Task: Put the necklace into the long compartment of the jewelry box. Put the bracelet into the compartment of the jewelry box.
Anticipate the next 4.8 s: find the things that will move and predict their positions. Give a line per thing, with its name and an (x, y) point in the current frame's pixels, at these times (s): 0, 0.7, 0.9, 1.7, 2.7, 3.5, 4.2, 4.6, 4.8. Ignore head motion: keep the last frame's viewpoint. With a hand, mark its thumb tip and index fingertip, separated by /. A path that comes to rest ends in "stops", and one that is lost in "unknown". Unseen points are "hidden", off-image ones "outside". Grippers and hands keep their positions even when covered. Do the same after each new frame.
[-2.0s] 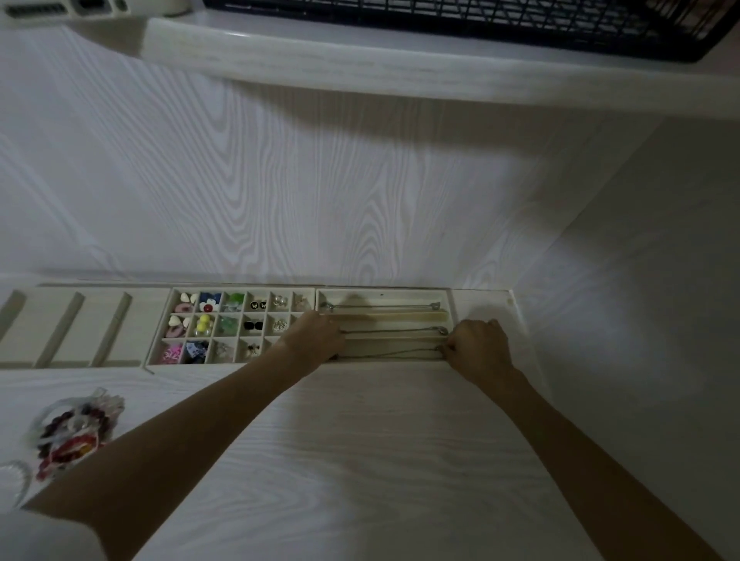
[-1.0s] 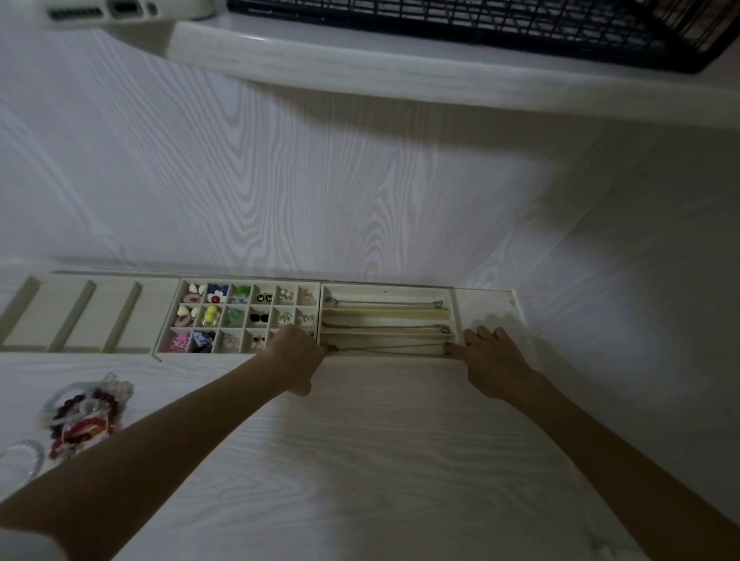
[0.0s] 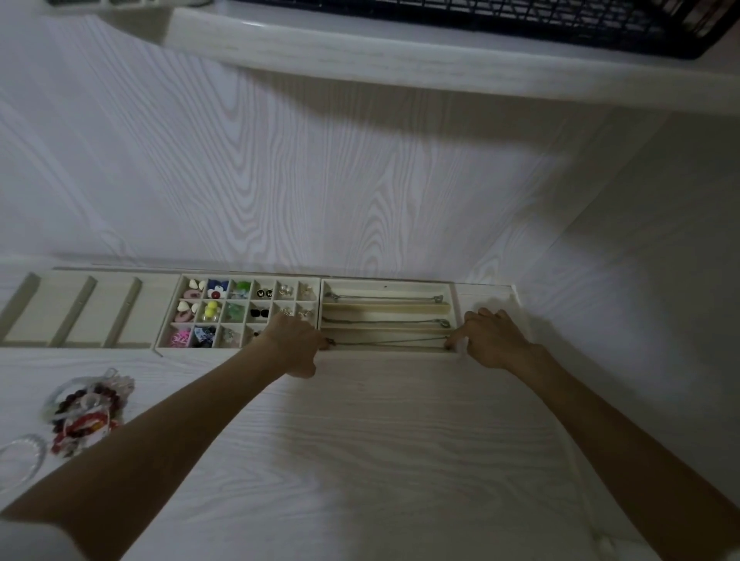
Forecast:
white pearl bracelet: (16, 463) (16, 463) (16, 463) (16, 463) outside (6, 301) (64, 296) stops
left hand: (311, 358)/(326, 334) (310, 354)/(323, 326) (286, 352)/(293, 329) outside outside outside (17, 316)/(22, 300) (7, 312)/(31, 308) (0, 314)/(26, 306)
right hand: (472, 334)/(441, 340) (481, 347)/(454, 355) (456, 357)/(437, 366) (154, 370)/(142, 379) outside/(42, 429) (15, 299)/(12, 294) (73, 300)/(81, 293) (82, 300)/(72, 290) (73, 296)/(70, 290)

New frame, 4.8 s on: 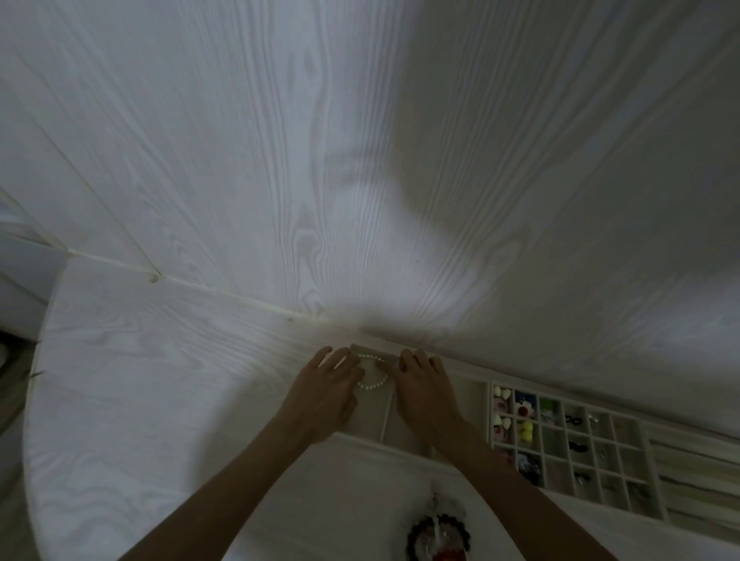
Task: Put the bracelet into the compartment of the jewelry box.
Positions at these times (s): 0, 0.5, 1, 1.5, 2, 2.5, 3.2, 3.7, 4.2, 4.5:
pale translucent bead bracelet: hidden hidden hidden (430, 537) (390, 554) outside (376, 558) (373, 423) (364, 412) (365, 413)
left hand: (347, 398)/(350, 385) (331, 410)/(346, 380) (344, 431)/(352, 397) (437, 559)/(407, 519) (362, 558)/(363, 548) outside/(353, 540) (355, 552)/(363, 552) (347, 422)/(352, 421) (332, 429)/(342, 423) (333, 430)/(346, 426)
right hand: (405, 391)/(382, 372) (421, 394)/(391, 374) (469, 482)/(448, 472) (460, 507)/(466, 521) (465, 545)/(475, 546) outside/(438, 552) (385, 544)/(378, 545) (387, 412)/(385, 408) (374, 411)/(376, 403) (388, 408)/(373, 395)

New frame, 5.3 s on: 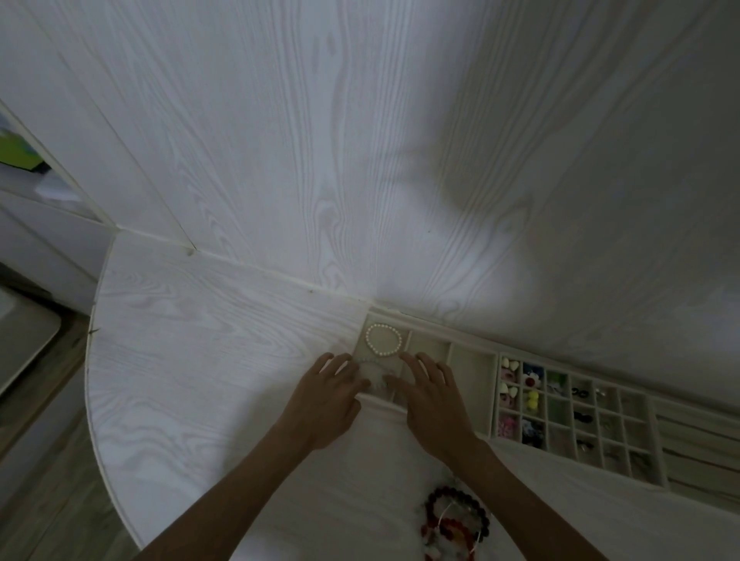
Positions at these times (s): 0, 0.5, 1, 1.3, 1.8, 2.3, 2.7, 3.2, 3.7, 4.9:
pale pink crystal bracelet: (461, 480) (461, 480) (461, 480) (471, 489) (495, 520) (500, 464) (451, 393) (428, 352) stops
left hand: (349, 400)/(358, 393) (362, 411)/(372, 401) (445, 503)/(430, 476) (459, 512)/(442, 482) (423, 514)/(416, 478) (490, 484)/(495, 465) (437, 403)/(444, 402) (423, 354)/(421, 356) (399, 363)/(415, 340) (403, 401)/(407, 391)
right hand: (419, 397)/(391, 378) (444, 414)/(415, 396) (501, 510)/(486, 473) (485, 493)/(475, 478) (494, 514)/(494, 514) (515, 457)/(513, 453) (464, 389)/(459, 384) (438, 346)/(438, 344) (445, 352)/(442, 349) (465, 390)/(442, 362)

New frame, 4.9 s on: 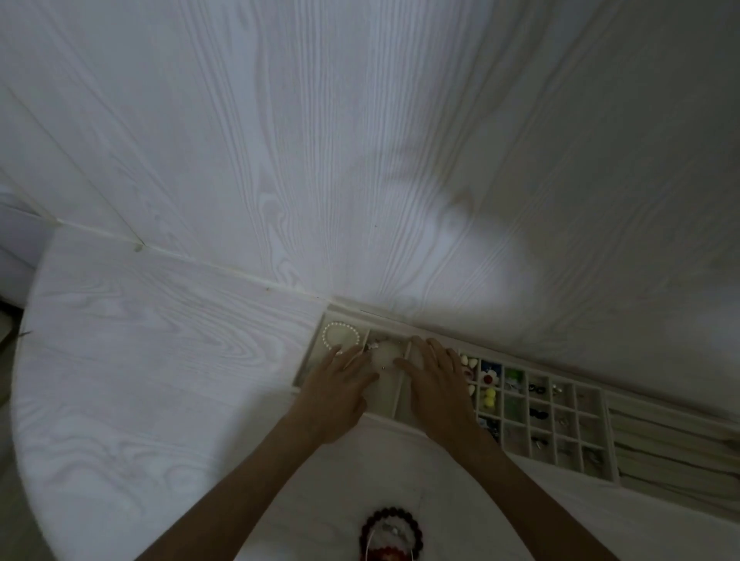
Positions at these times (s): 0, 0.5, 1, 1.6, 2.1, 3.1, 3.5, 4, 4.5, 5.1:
thin silver bangle: (390, 544) (390, 544) (390, 544) (399, 554) (398, 433) (404, 377) (379, 391) stops
left hand: (356, 403)/(363, 392) (348, 465)/(355, 445) outside/(361, 553) (378, 546)/(382, 550) (379, 440)/(382, 432) (389, 377)/(383, 373) (362, 386)/(363, 380) (340, 419)/(354, 409) (367, 426)/(377, 405) (358, 442)/(364, 417)
right hand: (424, 390)/(400, 361) (428, 490)/(408, 473) (402, 538)/(401, 519) (400, 538)/(394, 529) (413, 420)/(413, 419) (416, 369)/(415, 366) (384, 379)/(384, 373) (416, 364)/(399, 356) (414, 408)/(390, 388) (426, 448)/(402, 438)

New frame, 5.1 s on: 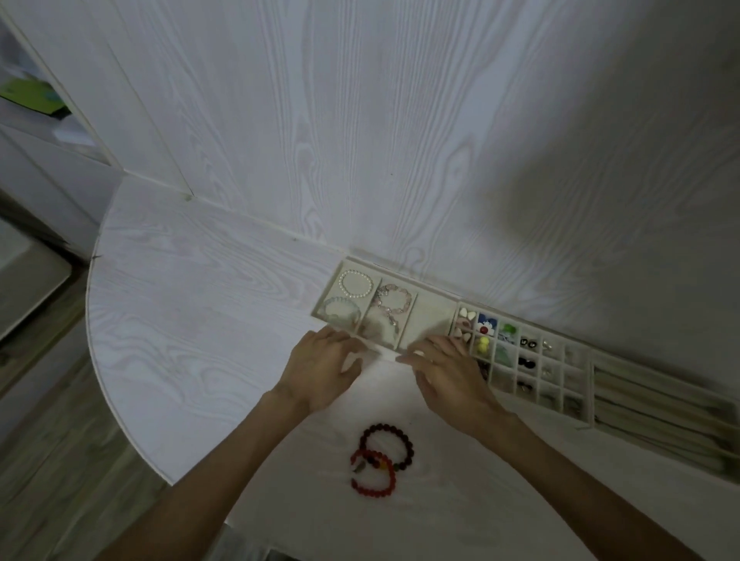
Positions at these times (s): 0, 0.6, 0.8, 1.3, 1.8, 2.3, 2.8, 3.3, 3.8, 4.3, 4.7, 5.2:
dark maroon bead bracelet: (386, 448) (386, 448) (394, 435) (439, 324) (433, 313) stops
left hand: (362, 356)/(368, 341) (383, 436)/(369, 430) (387, 432)/(373, 431) (418, 323)/(417, 317) (420, 306)/(419, 302) (410, 319)/(414, 321) (401, 342)/(413, 326) (394, 359)/(412, 340) (393, 351)/(409, 329) (399, 315)/(403, 315) (398, 322)/(402, 320) (385, 389)/(389, 384)
right hand: (420, 372)/(400, 360) (404, 436)/(408, 440) (408, 425)/(407, 421) (459, 321)/(462, 316) (448, 310)/(449, 307) (457, 328)/(449, 316) (450, 331)/(444, 325) (451, 348)/(440, 345) (443, 343)/(444, 349) (442, 344)/(442, 350) (442, 348)/(434, 344) (404, 448)/(395, 432)

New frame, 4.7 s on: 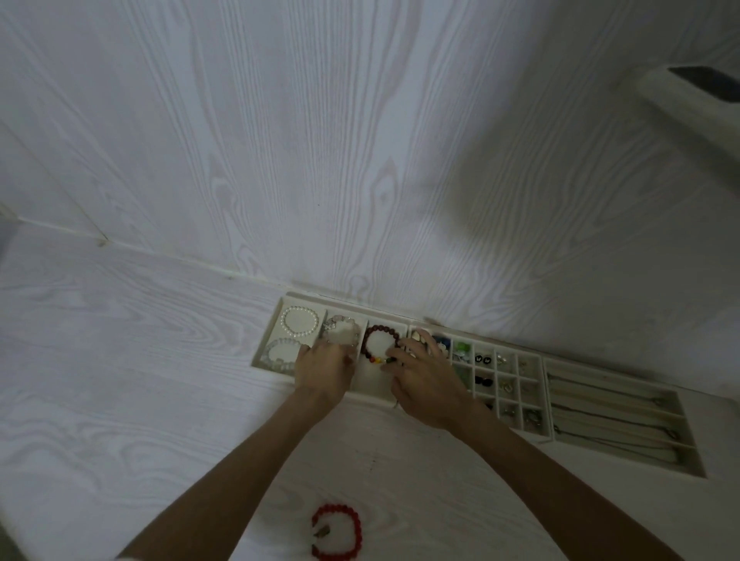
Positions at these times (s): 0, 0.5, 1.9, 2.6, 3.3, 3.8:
red bead bracelet with charm: (336, 532) (336, 532) (380, 377) (376, 379) stops
left hand: (348, 356)/(353, 353) (337, 437)/(343, 430) (369, 376)/(363, 373) (349, 366)/(359, 357) (368, 393)/(368, 390) (369, 417)/(370, 407)
right hand: (396, 379)/(388, 375) (365, 500)/(354, 482) (396, 369)/(397, 370) (384, 367)/(386, 360) (385, 385)/(385, 387) (390, 376)/(393, 385)

